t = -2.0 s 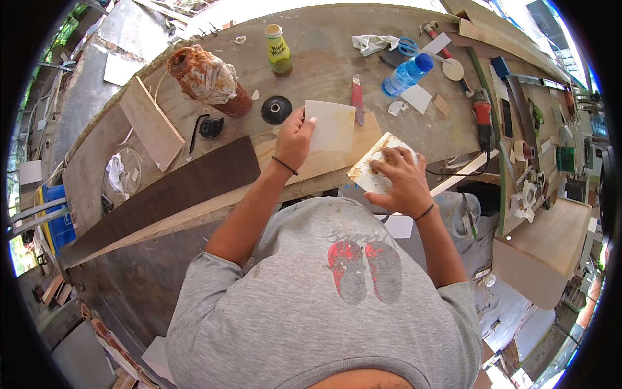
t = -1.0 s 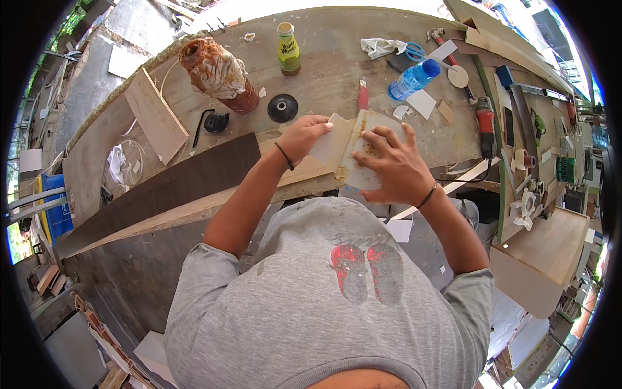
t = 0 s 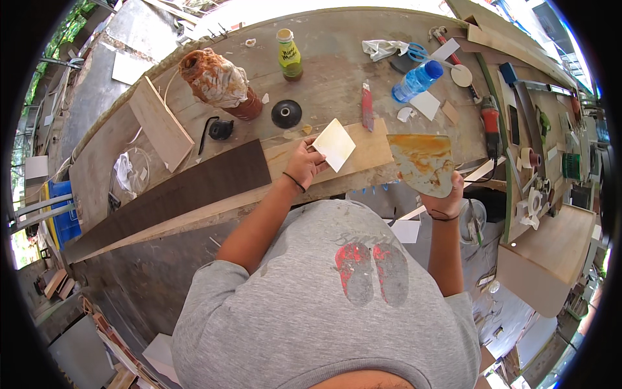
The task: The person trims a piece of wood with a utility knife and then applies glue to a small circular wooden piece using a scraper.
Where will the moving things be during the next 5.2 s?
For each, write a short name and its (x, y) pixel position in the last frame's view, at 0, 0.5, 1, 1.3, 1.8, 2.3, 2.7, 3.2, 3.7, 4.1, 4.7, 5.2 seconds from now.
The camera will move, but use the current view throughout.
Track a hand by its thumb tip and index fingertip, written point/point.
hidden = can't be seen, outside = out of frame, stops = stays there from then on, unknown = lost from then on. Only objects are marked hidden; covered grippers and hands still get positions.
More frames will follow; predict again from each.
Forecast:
small cream square of laminate: (333, 145) (345, 157) (353, 149) (354, 142) (354, 138) (350, 132) (352, 133) (353, 135) (356, 135) (352, 146) (340, 144) (353, 144)
glue-stained white scraper: (423, 162) (416, 167) (379, 169) (375, 163) (374, 157) (388, 168) (388, 158) (380, 157) (379, 153) (386, 170) (401, 159) (412, 165)
left hand: (323, 153)/(319, 138) (331, 138)/(343, 147) (341, 142)/(350, 145) (343, 140)/(354, 142) (344, 139)/(353, 138) (332, 129)/(339, 126) (322, 125)/(348, 125) (336, 127)/(358, 129) (342, 132)/(356, 130) (330, 138)/(339, 136) (311, 130)/(335, 137) (328, 130)/(353, 145)
right hand: (458, 174)/(427, 150) (449, 177)/(419, 155) (373, 196)/(374, 164) (362, 193)/(367, 164) (363, 188)/(364, 157) (375, 197)/(382, 167) (373, 195)/(380, 158) (366, 193)/(371, 158) (367, 190)/(370, 156) (374, 200)/(378, 170) (390, 186)/(400, 154) (403, 185)/(411, 155)

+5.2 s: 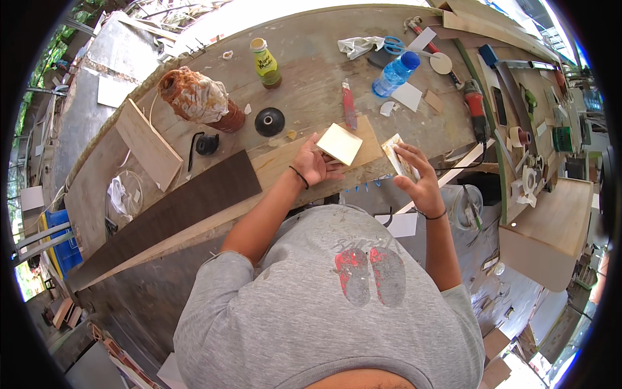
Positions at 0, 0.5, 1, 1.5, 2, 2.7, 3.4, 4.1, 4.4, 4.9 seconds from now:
small cream square of laminate: (339, 144) (350, 144) (341, 148) (349, 150) (352, 145) (345, 149) (343, 148) (314, 100) stops
glue-stained white scraper: (399, 159) (409, 163) (371, 165) (384, 163) (377, 163) (373, 161) (382, 173) (403, 165) (423, 158) (427, 166)
round black backing pad: (269, 122) (269, 122) (269, 122) (269, 122) (269, 122) (269, 122) (269, 122) (269, 122) (271, 120) (305, 121)
left hand: (313, 133)/(339, 145) (331, 143)/(344, 144) (320, 146)/(337, 149) (325, 131)/(351, 146) (335, 142)/(351, 146) (332, 147)/(341, 149) (322, 147)/(334, 145) (294, 96)/(289, 91) (273, 122)/(264, 110) (282, 120)/(294, 116)
right hand: (393, 181)/(397, 150) (403, 183)/(405, 154) (365, 193)/(369, 163) (375, 188)/(382, 159) (367, 190)/(372, 162) (368, 193)/(365, 165) (376, 201)/(374, 177) (406, 184)/(399, 155) (464, 170)/(435, 141) (460, 187)/(430, 149)

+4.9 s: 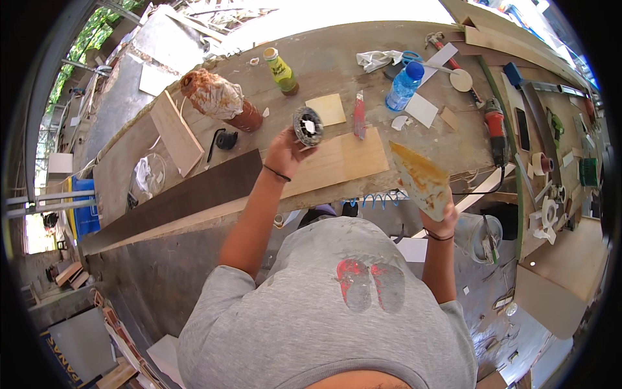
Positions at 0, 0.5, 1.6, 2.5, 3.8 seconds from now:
glue-stained white scraper: (423, 179) (390, 180) (428, 181) (428, 186) (424, 189)
round black backing pad: (308, 126) (329, 152) (320, 165) (324, 169) (319, 167)
left hand: (291, 124)/(305, 122) (309, 146)/(331, 139) (322, 154)/(312, 150) (327, 153)/(320, 154) (322, 166)/(315, 166)
right hand: (456, 204)/(428, 161) (402, 239)/(388, 174) (462, 214)/(442, 170) (461, 221)/(435, 176) (456, 221)/(431, 176)

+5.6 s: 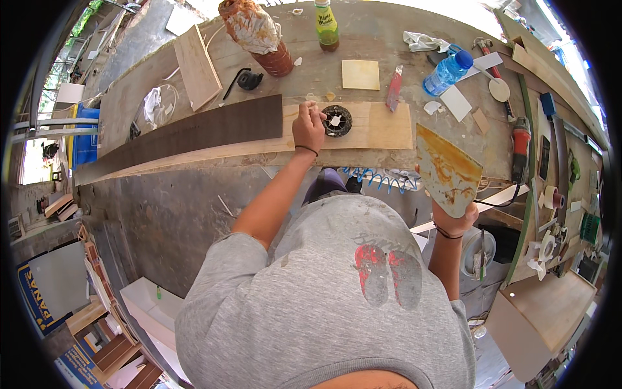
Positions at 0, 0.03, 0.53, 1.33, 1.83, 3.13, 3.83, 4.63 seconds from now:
glue-stained white scraper: hidden hidden (444, 167) (449, 170) (418, 151) (427, 146) (427, 141) (436, 142)
round black backing pad: (336, 121) (336, 121) (336, 121) (334, 115) (329, 113) (330, 97) (339, 126) (340, 127)
left hand: (317, 107)/(316, 106) (318, 110)/(316, 108) (333, 141)/(330, 135) (333, 128)/(327, 116) (329, 114)/(322, 110) (305, 99)/(327, 95) (336, 135)/(336, 120) (282, 62)/(225, 57)

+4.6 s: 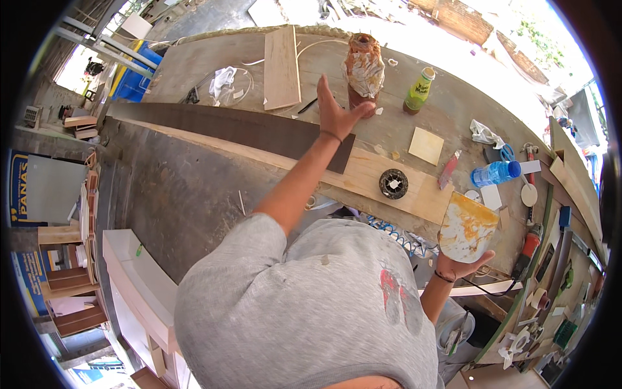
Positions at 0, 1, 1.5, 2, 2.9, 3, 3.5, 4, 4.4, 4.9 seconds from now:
glue-stained white scraper: (466, 227) (420, 199) (403, 190) (394, 187) (426, 193) (426, 193) (464, 240) (463, 232) (467, 242) (470, 240)
large crusted glue bottle: (363, 74) (387, 113) (376, 120) (376, 117) (377, 119) (377, 121) (377, 68) (363, 63) stops
left hand: (371, 110)/(322, 79) (361, 117)/(397, 109) (352, 117)/(383, 118) (351, 115)/(380, 115) (356, 125)/(386, 115) (358, 127)/(387, 114) (372, 88)/(378, 60) (369, 88)/(353, 57) (369, 126)/(344, 94) (391, 199)/(394, 167)
right hand: (491, 253)/(482, 220) (454, 223)/(437, 188) (429, 202)/(408, 176) (418, 193)/(392, 173) (436, 223)/(428, 178) (433, 233)/(426, 183) (481, 283)/(485, 234) (484, 274)/(484, 225) (487, 281)/(486, 235) (495, 274)/(489, 231)

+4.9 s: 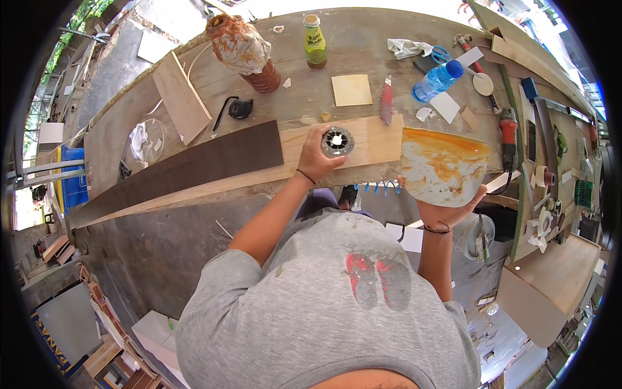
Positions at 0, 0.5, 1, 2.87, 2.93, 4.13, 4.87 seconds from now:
glue-stained white scraper: (443, 166) (445, 178) (434, 183) (416, 169) (410, 170) (406, 171) (415, 174)
round black backing pad: (337, 142) (373, 148) (385, 156) (372, 151) (369, 144) (365, 148) (362, 150)
left hand: (346, 160)/(331, 128) (379, 165)/(359, 123) (384, 174)/(371, 141) (369, 174)/(366, 152) (367, 172)/(364, 150) (346, 143)/(360, 135) (336, 142)/(365, 135)
right hand: (487, 190)/(460, 148) (489, 202)/(461, 159) (469, 221)/(428, 166) (415, 219)/(409, 161) (411, 221)/(405, 164) (415, 220)/(403, 178) (413, 227)/(406, 179)

